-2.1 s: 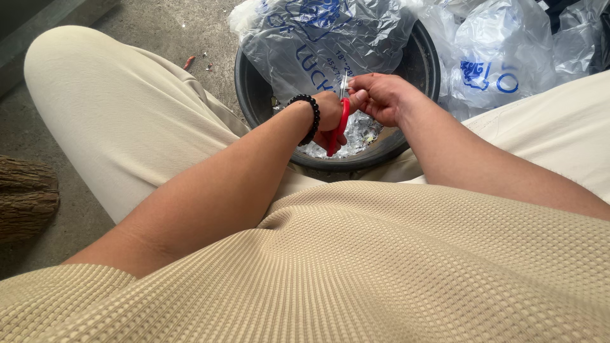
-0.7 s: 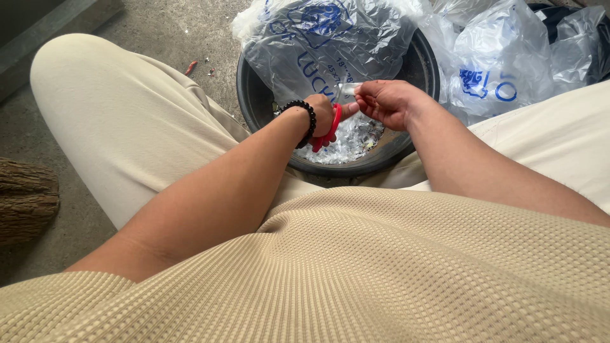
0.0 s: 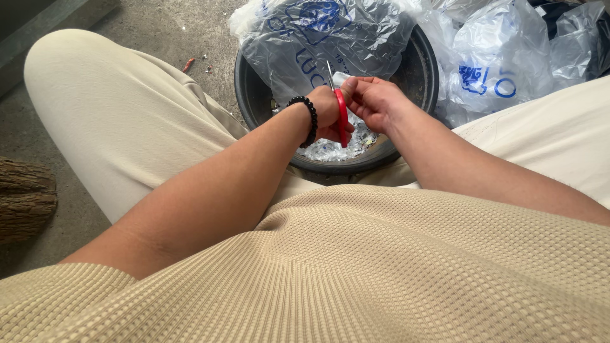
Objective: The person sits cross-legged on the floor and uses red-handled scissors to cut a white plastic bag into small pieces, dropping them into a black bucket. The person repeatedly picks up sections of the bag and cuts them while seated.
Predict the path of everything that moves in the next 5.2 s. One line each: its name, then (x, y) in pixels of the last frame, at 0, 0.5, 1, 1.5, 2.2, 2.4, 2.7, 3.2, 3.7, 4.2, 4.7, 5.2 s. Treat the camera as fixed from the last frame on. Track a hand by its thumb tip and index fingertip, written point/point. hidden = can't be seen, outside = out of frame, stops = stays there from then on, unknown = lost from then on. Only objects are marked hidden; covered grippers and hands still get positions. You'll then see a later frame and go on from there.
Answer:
red-handled scissors: (337, 95) (334, 95) (330, 109) (331, 109) (338, 96) (333, 94) (340, 99) (334, 107) (328, 110) (323, 88) (329, 95) (332, 104)
small folded white plastic piece: (341, 80) (341, 78) (345, 89) (348, 88) (343, 79) (342, 80) (344, 78) (343, 91) (345, 95) (338, 107) (350, 89) (346, 88)
left hand: (354, 76)/(350, 112) (354, 78)/(346, 111) (356, 116)/(324, 132) (354, 123)/(318, 127) (357, 80)/(346, 113) (350, 76)/(343, 103) (358, 85)/(342, 121) (356, 102)/(325, 134) (353, 118)/(324, 133) (336, 105)/(328, 99) (348, 80)/(331, 117) (354, 97)/(329, 127)
right hand: (350, 79)/(353, 81) (349, 80)/(354, 79) (352, 87)/(352, 87) (353, 86)/(355, 87) (346, 81)/(347, 80) (348, 78)/(352, 82) (348, 81)/(351, 81) (350, 93)/(348, 92) (348, 95)/(351, 94) (342, 108)/(345, 99) (348, 86)/(351, 87) (351, 87)/(359, 83)

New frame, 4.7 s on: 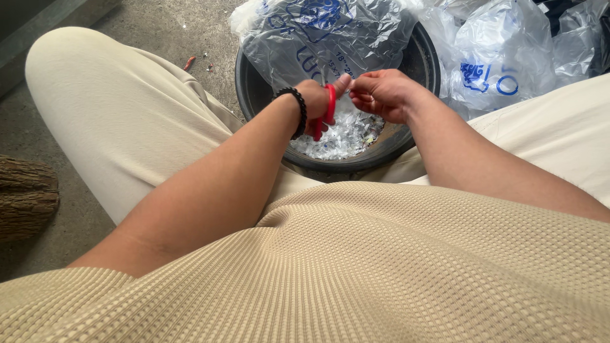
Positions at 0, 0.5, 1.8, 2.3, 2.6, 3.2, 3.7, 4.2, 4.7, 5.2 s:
red-handled scissors: (330, 92) (333, 101) (336, 104) (323, 83) (313, 73) (341, 112) (326, 110) (298, 70) (297, 74) (301, 63)
translucent plastic bag with blue LUCKY print: (322, 41) (322, 41) (322, 41) (322, 41) (322, 41) (322, 41) (322, 41) (322, 41) (324, 21) (327, 15)
small folded white plastic piece: (351, 86) (347, 85) (352, 88) (342, 99) (342, 88) (350, 86) hidden hidden hidden hidden
left hand: (349, 77)/(332, 114) (355, 94)/(330, 124) (361, 99)/(334, 128) (340, 97)/(333, 95) (329, 85)/(322, 77) (366, 112)/(332, 137) (351, 123)/(315, 113) (310, 97)/(299, 53) (299, 83)/(297, 71) (299, 72)/(300, 60)
right hand: (349, 83)/(352, 84) (352, 84)/(360, 80) (356, 85)/(363, 85) (347, 98)/(351, 87) (345, 85)/(345, 92) (352, 84)/(366, 77) (340, 103)/(349, 82) (339, 111)/(364, 54) (332, 108)/(349, 52) (335, 112)/(348, 60)

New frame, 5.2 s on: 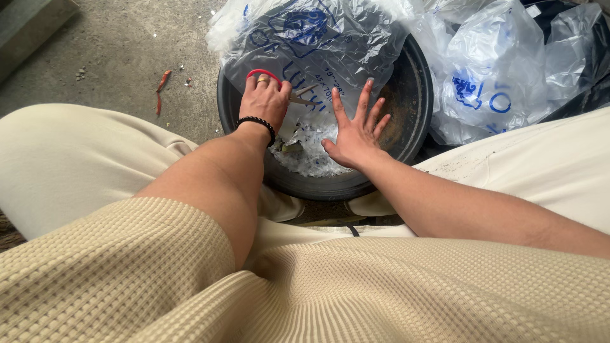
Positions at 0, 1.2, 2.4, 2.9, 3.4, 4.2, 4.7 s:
red-handled scissors: (283, 91) (280, 83) (300, 127) (289, 132) (297, 131) (292, 127) (284, 124)
translucent plastic bag with blue LUCKY print: (310, 52) (329, 56) (329, 59) (329, 60) (323, 66) (323, 67) (329, 75)
left hand: (282, 101)/(282, 87) (290, 95)/(280, 89) (323, 123)/(305, 141) (316, 120)/(295, 149) (322, 123)/(306, 143) (315, 138)/(297, 143) (301, 135)/(292, 136)
right hand: (324, 144)/(334, 90) (324, 115)/(368, 90) (334, 123)/(338, 105) (334, 130)/(340, 109) (331, 136)/(334, 116) (341, 142)/(346, 121) (348, 154)/(353, 147)

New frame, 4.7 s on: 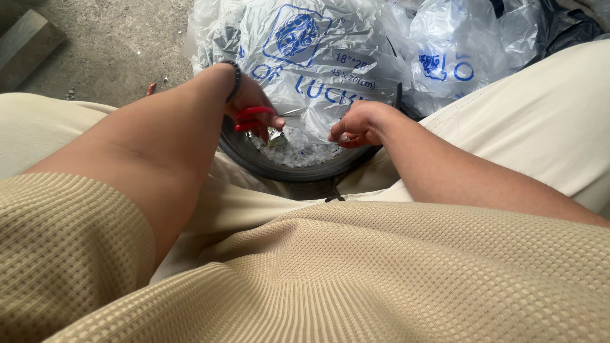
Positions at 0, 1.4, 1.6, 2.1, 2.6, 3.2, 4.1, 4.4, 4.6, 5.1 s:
red-handled scissors: (266, 115) (303, 103) (301, 102) (287, 97) (293, 105) (283, 96) (283, 128) (282, 120) (285, 131) (283, 159)
translucent plastic bag with blue LUCKY print: (300, 59) (303, 45) (300, 40) (302, 40) (288, 43) (278, 47) (270, 43) (269, 52) (273, 52) (269, 59)
white plastic piece: hidden hidden hidden hidden hidden (310, 126) (327, 116) (331, 124) (333, 121) (343, 134)
left hand: (282, 122)/(277, 129) (316, 126)/(285, 114) (305, 131)/(285, 114) (307, 124)/(262, 118) (299, 132)/(279, 121) (304, 106)/(296, 108) (306, 109)/(301, 132) (308, 124)/(287, 138) (306, 143)/(278, 133) (309, 175)/(278, 173)
right hand: (330, 138)/(334, 131) (320, 144)/(320, 141) (319, 145)/(319, 142) (325, 151)/(326, 149) (322, 152)/(318, 147) (324, 137)/(315, 134) (329, 105)/(329, 104) (328, 117)/(332, 110) (336, 115)/(338, 111) (344, 130)/(348, 129)

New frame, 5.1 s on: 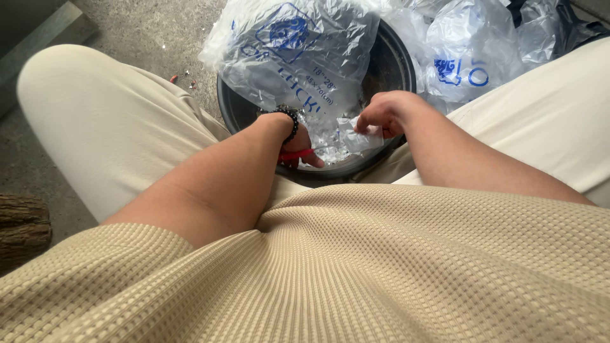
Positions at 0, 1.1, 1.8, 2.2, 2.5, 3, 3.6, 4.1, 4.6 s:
red-handled scissors: (299, 153) (296, 76) (290, 85) (299, 89) (305, 67) (303, 57) (301, 64) (329, 101) (323, 95)
translucent plastic bag with blue LUCKY print: (295, 57) (292, 42) stops
white plastic piece: (357, 135) (339, 92) (323, 93) (330, 104) (329, 90) (331, 79) (334, 87) (335, 76) (337, 82)
left hand: (323, 169)/(292, 167) (321, 73)/(305, 84) (310, 88)/(303, 92) (319, 94)/(310, 98) (327, 79)/(315, 73) (323, 74)/(316, 51) (318, 81)/(306, 63) (347, 84)/(330, 125) (335, 72)/(328, 114)
right hand: (358, 131)/(362, 130) (344, 85)/(340, 89) (332, 100)/(328, 68) (332, 83)/(331, 85) (336, 70)/(335, 75) (336, 79)/(336, 68) (329, 74)/(329, 75) (342, 77)/(344, 72) (341, 80)/(344, 77)

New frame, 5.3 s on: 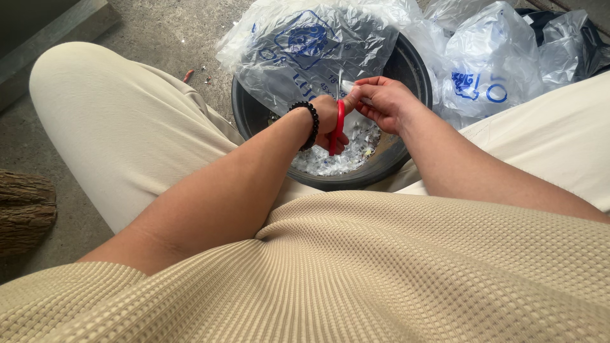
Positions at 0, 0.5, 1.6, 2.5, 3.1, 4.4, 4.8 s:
red-handled scissors: (340, 106) (344, 106) (327, 117) (341, 99) (343, 100) (331, 99) (333, 112)
white plastic piece: (349, 88) (350, 89) (356, 102) (347, 84) (347, 86) (352, 85) (352, 96)
left hand: (357, 91)/(339, 121) (362, 93)/(342, 129) (351, 125)/(319, 134) (355, 76)/(349, 118) (354, 81)/(352, 117) (354, 99)/(324, 121) (354, 122)/(327, 132)
right hand: (354, 89)/(357, 84) (355, 89)/(359, 85) (352, 102)/(360, 96) (349, 85)/(365, 79) (349, 85)/(361, 78) (355, 84)/(364, 83) (352, 96)/(358, 90)

